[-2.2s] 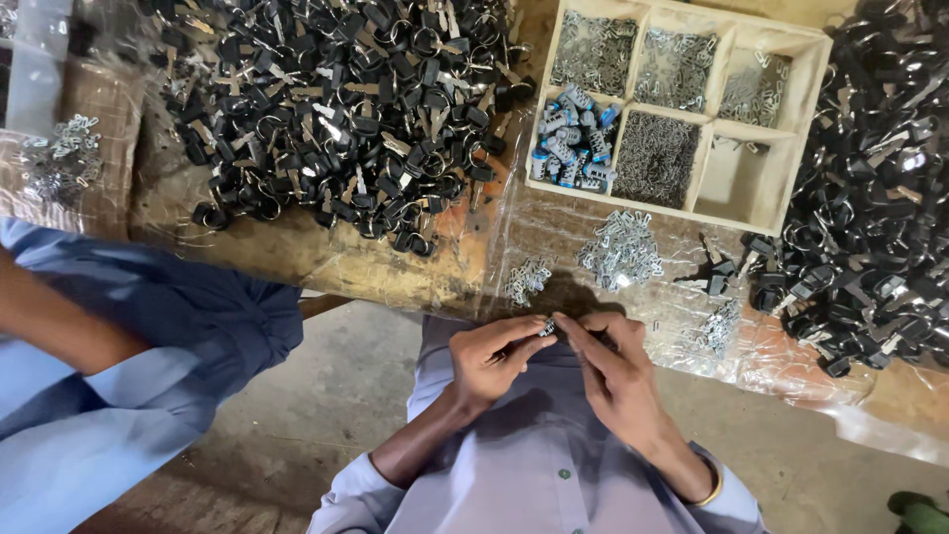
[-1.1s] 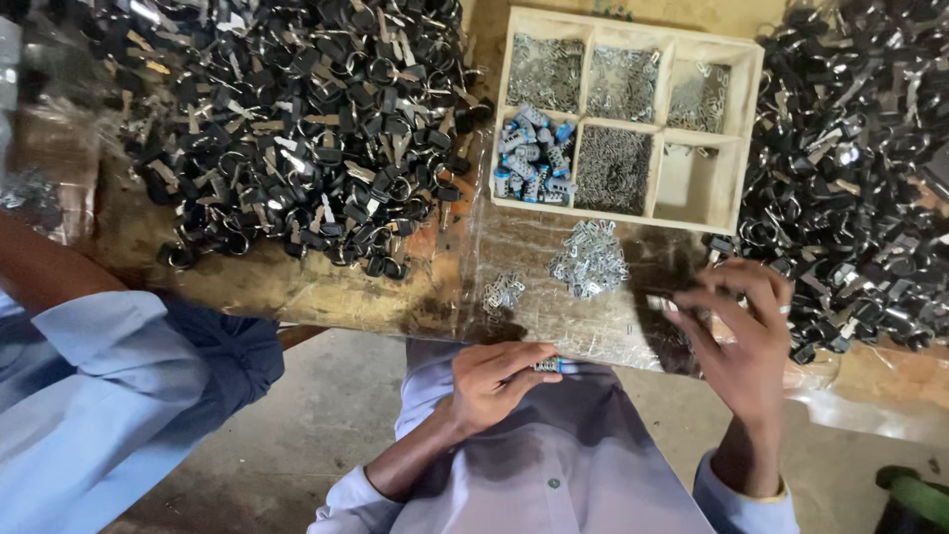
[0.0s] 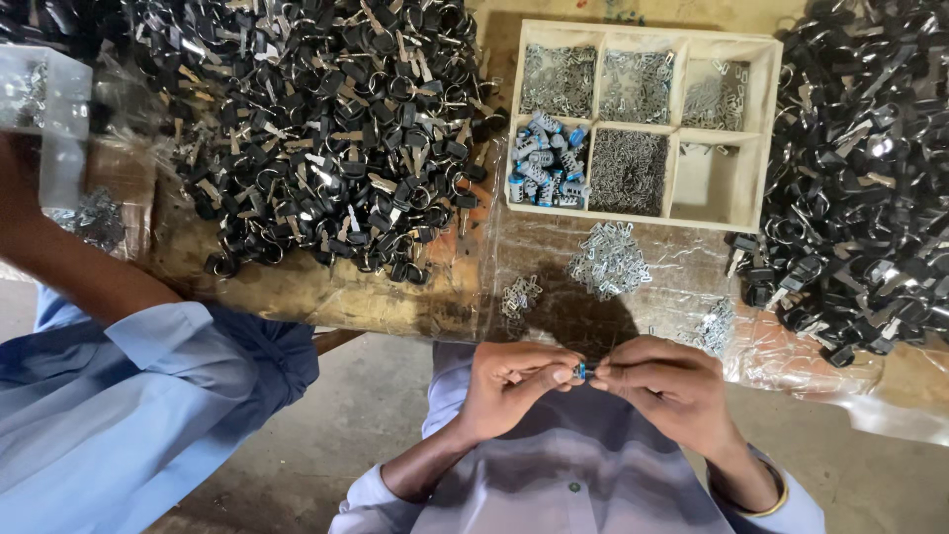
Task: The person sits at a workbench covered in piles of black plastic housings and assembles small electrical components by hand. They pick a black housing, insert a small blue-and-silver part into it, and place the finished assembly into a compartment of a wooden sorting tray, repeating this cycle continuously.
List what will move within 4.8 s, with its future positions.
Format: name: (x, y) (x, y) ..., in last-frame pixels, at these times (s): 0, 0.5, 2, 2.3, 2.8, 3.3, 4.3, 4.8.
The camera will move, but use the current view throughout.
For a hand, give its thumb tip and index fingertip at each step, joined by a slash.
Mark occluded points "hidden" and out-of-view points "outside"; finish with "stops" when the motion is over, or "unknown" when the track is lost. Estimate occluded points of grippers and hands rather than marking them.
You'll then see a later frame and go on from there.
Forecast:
blue-and-silver lock cylinder: (577, 371) (579, 391) (568, 385) (567, 386) (560, 372) (574, 394) (613, 391) hidden
left hand: (566, 371)/(575, 356) (568, 388)/(530, 378) (557, 381)/(517, 377) (554, 381)/(507, 374) (547, 369)/(502, 361) (558, 392)/(507, 386) (558, 445)/(534, 422) (566, 366)/(556, 357)
right hand: (603, 388)/(604, 373) (615, 410)/(611, 393) (588, 399)/(581, 365) (598, 397)/(588, 367) (611, 381)/(614, 363) (599, 394)/(584, 370) (667, 362)/(659, 344) (744, 274)/(754, 255)

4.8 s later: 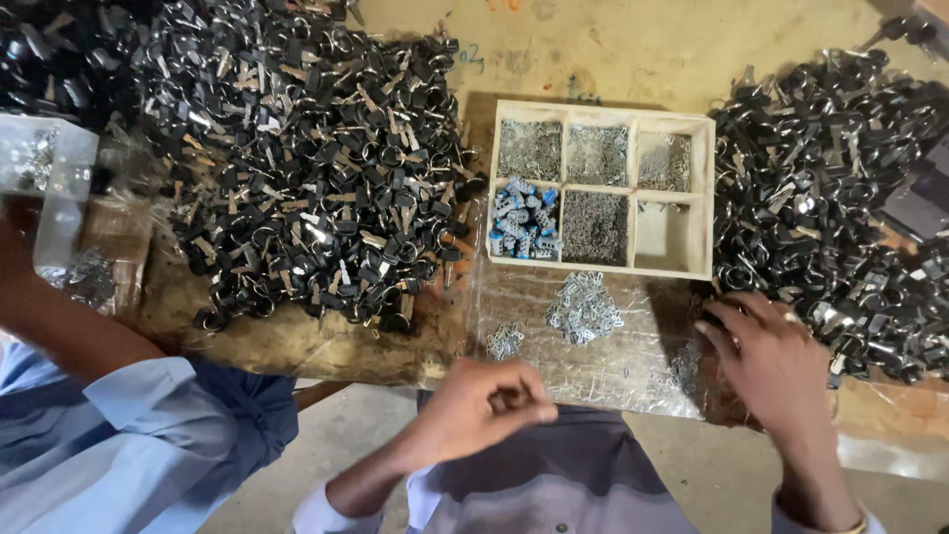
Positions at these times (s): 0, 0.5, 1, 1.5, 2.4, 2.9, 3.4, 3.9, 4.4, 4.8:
blue-and-silver lock cylinder: hidden hidden (567, 223) (571, 225) (588, 227) (577, 213) (578, 215) (571, 216) (582, 210) (582, 215)
blue-and-silver lock cylinder: hidden hidden (543, 233) (546, 230) (526, 247) (522, 242) stops
black-headed keys on a ring: hidden (754, 333) (763, 334) (770, 319) (704, 312) (669, 308) stops
left hand: (550, 415)/(541, 406) (541, 253)/(548, 240) (587, 237)/(575, 221) (589, 232)/(580, 214) (583, 240)/(584, 215) (572, 229)/(571, 203) stops
right hand: (705, 323)/(712, 306) (763, 320)/(768, 315) (746, 332)/(762, 323) (772, 311)/(781, 314) (661, 281)/(661, 262) (606, 222)/(609, 208) (641, 376)/(638, 346) (636, 252)/(652, 237) (612, 205)/(615, 194) (602, 215)/(597, 199)

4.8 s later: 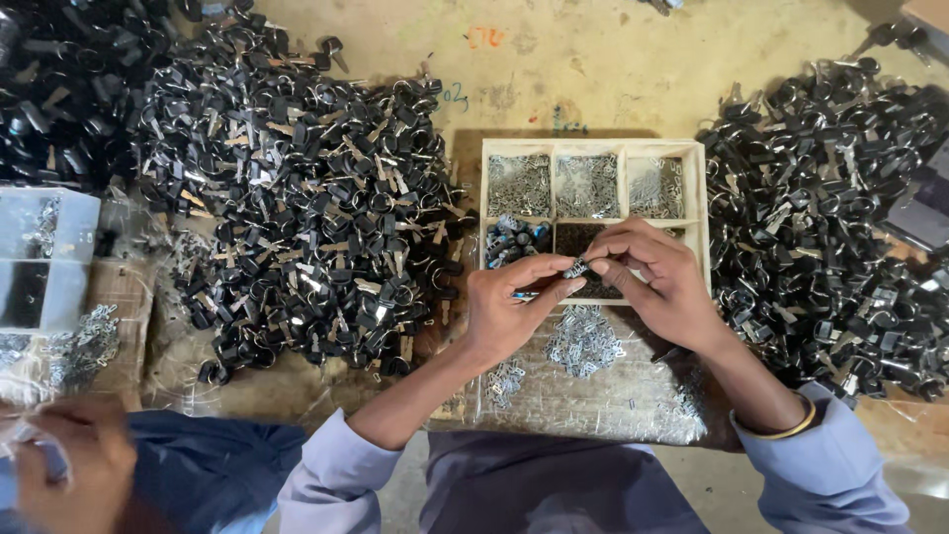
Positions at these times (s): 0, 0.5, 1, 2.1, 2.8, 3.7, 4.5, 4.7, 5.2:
right hand: (597, 269)/(590, 254) (591, 271)/(582, 258) (592, 274)/(584, 256) (591, 272)/(583, 259) (609, 254)/(611, 244) (587, 279)/(576, 268) (600, 268)/(592, 258) (594, 273)/(583, 265) (597, 274)/(585, 264)

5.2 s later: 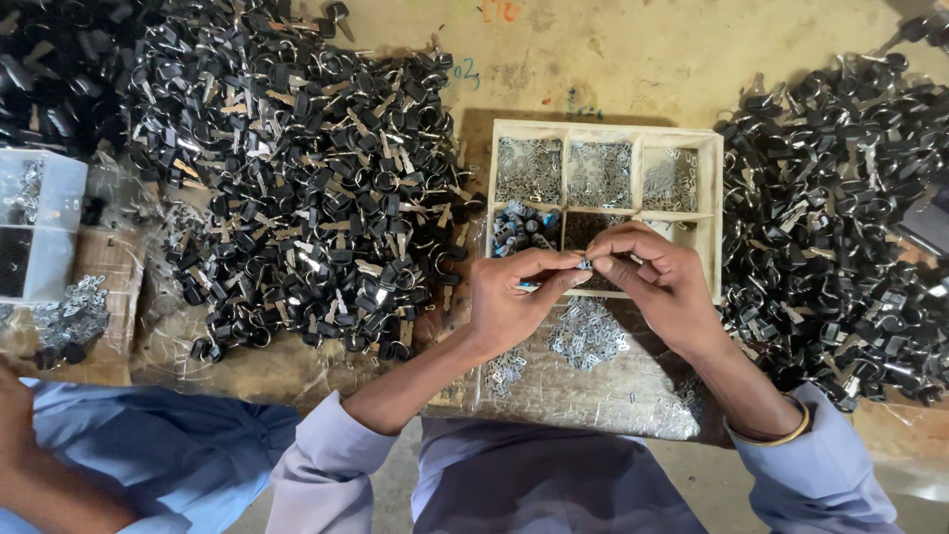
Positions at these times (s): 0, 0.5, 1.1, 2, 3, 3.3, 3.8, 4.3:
blue-and-silver lock cylinder: (584, 264) (584, 263) (588, 259) (584, 264) (590, 260) (584, 262) (589, 262) (588, 315)
left hand: (576, 272)/(577, 256) (577, 272)/(575, 256) (575, 271)/(576, 257) (576, 274)/(574, 260) (577, 270)/(574, 258) (574, 272)/(574, 258) (574, 274)/(575, 262) (570, 327)/(565, 314)
right hand: (604, 267)/(594, 256) (600, 264)/(591, 255) (613, 247)/(615, 237) (602, 269)/(600, 254) (608, 255)/(603, 244) (604, 261)/(600, 247) (637, 296)/(636, 277) (672, 383)/(688, 369)

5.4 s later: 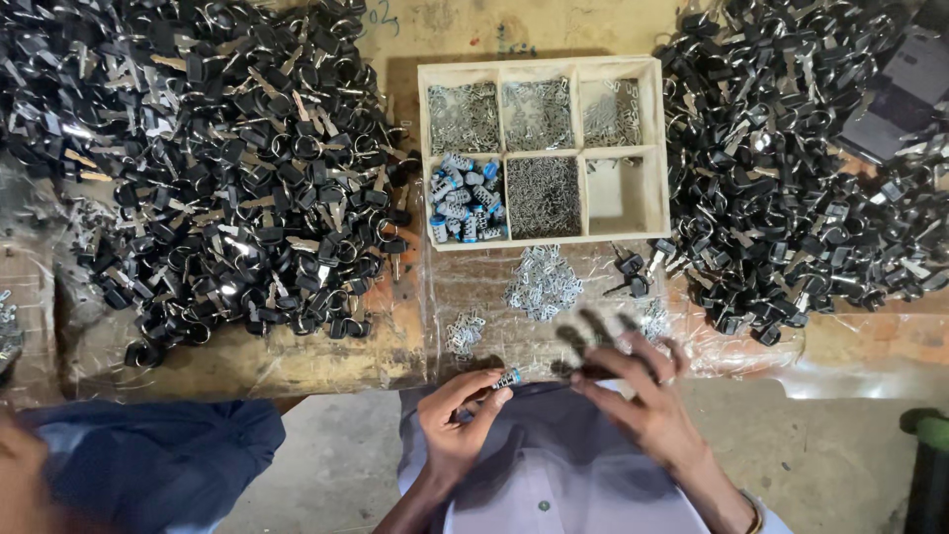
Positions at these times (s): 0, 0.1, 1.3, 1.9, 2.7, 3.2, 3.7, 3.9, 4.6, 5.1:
blue-and-silver lock cylinder: (507, 380) (507, 378) (463, 385) (479, 385) (536, 376) (529, 378) stops
left hand: (503, 393)/(496, 374) (504, 392)/(495, 374) (457, 400)/(451, 387) (476, 399)/(467, 387) (526, 394)/(522, 378) (520, 396)/(513, 382) stops
right hand: (581, 401)/(576, 376) (584, 410)/(574, 388) (502, 378)/(500, 349) (531, 402)/(519, 382) (546, 392)/(552, 379) (591, 385)/(608, 345) (569, 375)/(586, 337) (575, 393)/(605, 340) (553, 392)/(543, 371) (554, 382)/(549, 362)

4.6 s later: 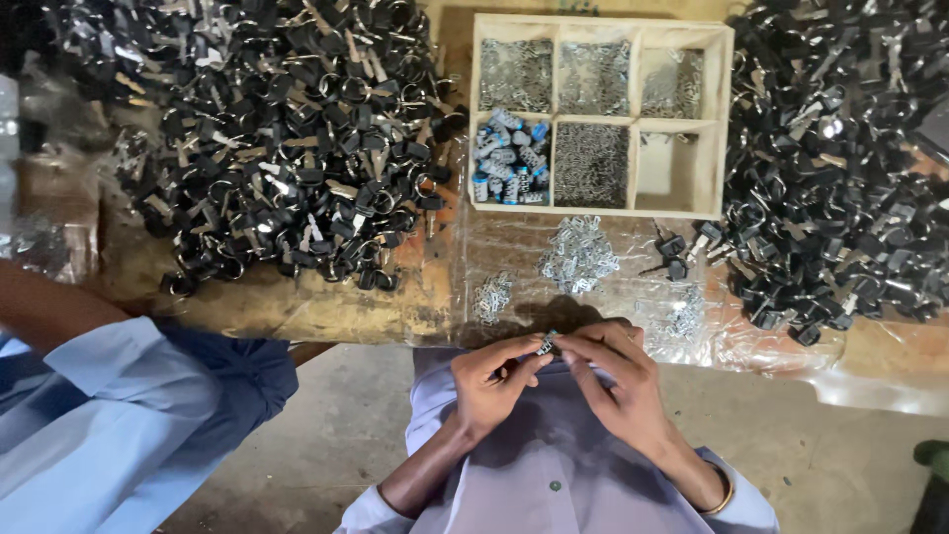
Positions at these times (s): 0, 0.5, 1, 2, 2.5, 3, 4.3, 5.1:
blue-and-silver lock cylinder: (546, 344) (549, 347) (532, 338) (539, 336) (495, 339) (539, 343) (549, 340) (563, 351)
left hand: (540, 358)/(535, 339) (536, 359)/(535, 344) (523, 354)/(520, 338) (525, 355)/(524, 338) (493, 356)/(484, 344) (532, 358)/(526, 341) (541, 354)/(535, 336) (547, 367)/(550, 356)
right hand: (572, 359)/(565, 336) (574, 350)/(572, 328) (597, 374)/(594, 350) (545, 356)/(555, 343) (528, 330)/(536, 296) (576, 361)/(577, 352) (619, 370)/(614, 356) (566, 374)/(578, 338)

